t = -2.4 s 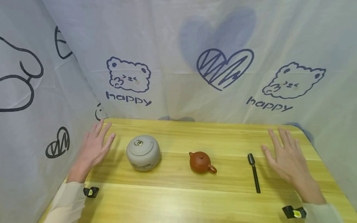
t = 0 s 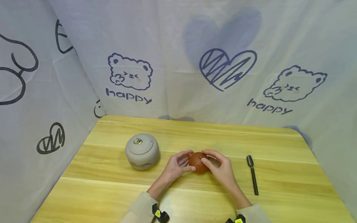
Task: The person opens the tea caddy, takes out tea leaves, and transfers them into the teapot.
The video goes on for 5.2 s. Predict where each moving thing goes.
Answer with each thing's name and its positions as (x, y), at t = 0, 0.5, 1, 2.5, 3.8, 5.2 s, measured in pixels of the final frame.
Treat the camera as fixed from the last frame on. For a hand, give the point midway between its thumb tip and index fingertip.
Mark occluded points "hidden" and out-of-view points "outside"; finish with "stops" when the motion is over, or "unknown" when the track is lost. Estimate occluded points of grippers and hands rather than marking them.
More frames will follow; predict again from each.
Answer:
red clay teapot lid: (199, 159) (198, 158) (197, 159) (196, 155) (197, 181) (199, 180)
left hand: (192, 156) (191, 155) (190, 155) (184, 152) stops
right hand: (200, 154) (197, 154) (197, 154) (195, 151) (195, 176) (196, 175)

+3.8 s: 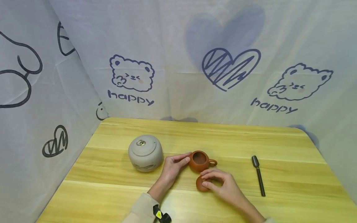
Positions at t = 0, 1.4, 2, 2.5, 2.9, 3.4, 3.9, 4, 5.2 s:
left hand: (189, 153) (189, 153) (188, 151) (182, 144) (171, 142) (154, 139) (145, 139) (144, 140) (144, 143)
right hand: (199, 178) (201, 177) (207, 169) (205, 162) (198, 152) (183, 143) (169, 142) (166, 143) (157, 149)

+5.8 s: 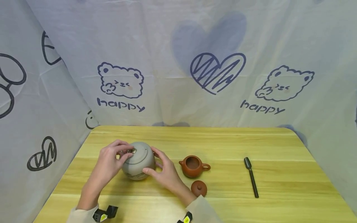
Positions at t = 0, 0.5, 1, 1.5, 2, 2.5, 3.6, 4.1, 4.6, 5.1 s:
gray tea caddy lid: (137, 152) (136, 153) (134, 151) (129, 150) (119, 149) (110, 147) (108, 153) (109, 156) stops
left hand: (135, 149) (133, 147) (132, 146) (127, 145) (119, 143) (109, 143) (108, 148) (109, 151) stops

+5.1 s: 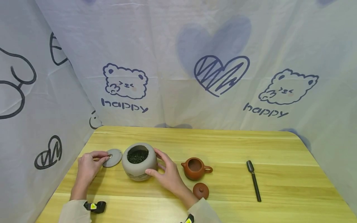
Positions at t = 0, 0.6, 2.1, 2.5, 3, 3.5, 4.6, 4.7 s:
dark tea scoop: (254, 181) (254, 181) (254, 181) (254, 181) (254, 181) (254, 180) (250, 174) (250, 174)
left hand: (111, 153) (111, 153) (133, 151) stops

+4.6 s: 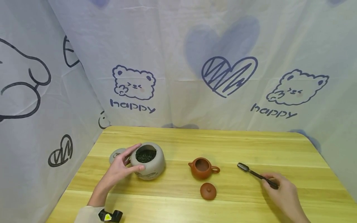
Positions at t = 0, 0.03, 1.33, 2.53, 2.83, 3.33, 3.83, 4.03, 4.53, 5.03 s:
dark tea scoop: (258, 175) (258, 175) (250, 156) (226, 145) (219, 141) (206, 135) (191, 135) (183, 137) (169, 140) (160, 147)
right hand: (256, 175) (256, 174) (253, 152) (234, 139) (227, 136) (215, 132) (200, 130) (192, 131) (177, 134) (166, 140)

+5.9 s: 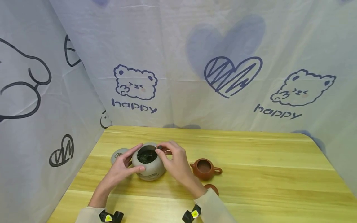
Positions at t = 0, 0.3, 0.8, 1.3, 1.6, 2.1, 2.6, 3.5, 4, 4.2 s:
dark tea scoop: (155, 152) (154, 152) (154, 153) (155, 152) (155, 153) (158, 154) (159, 154) (164, 153) (168, 152) (171, 151)
right hand: (157, 146) (157, 146) (157, 148) (158, 147) (160, 146) (165, 148) (167, 146) (173, 146) (177, 144) (180, 145)

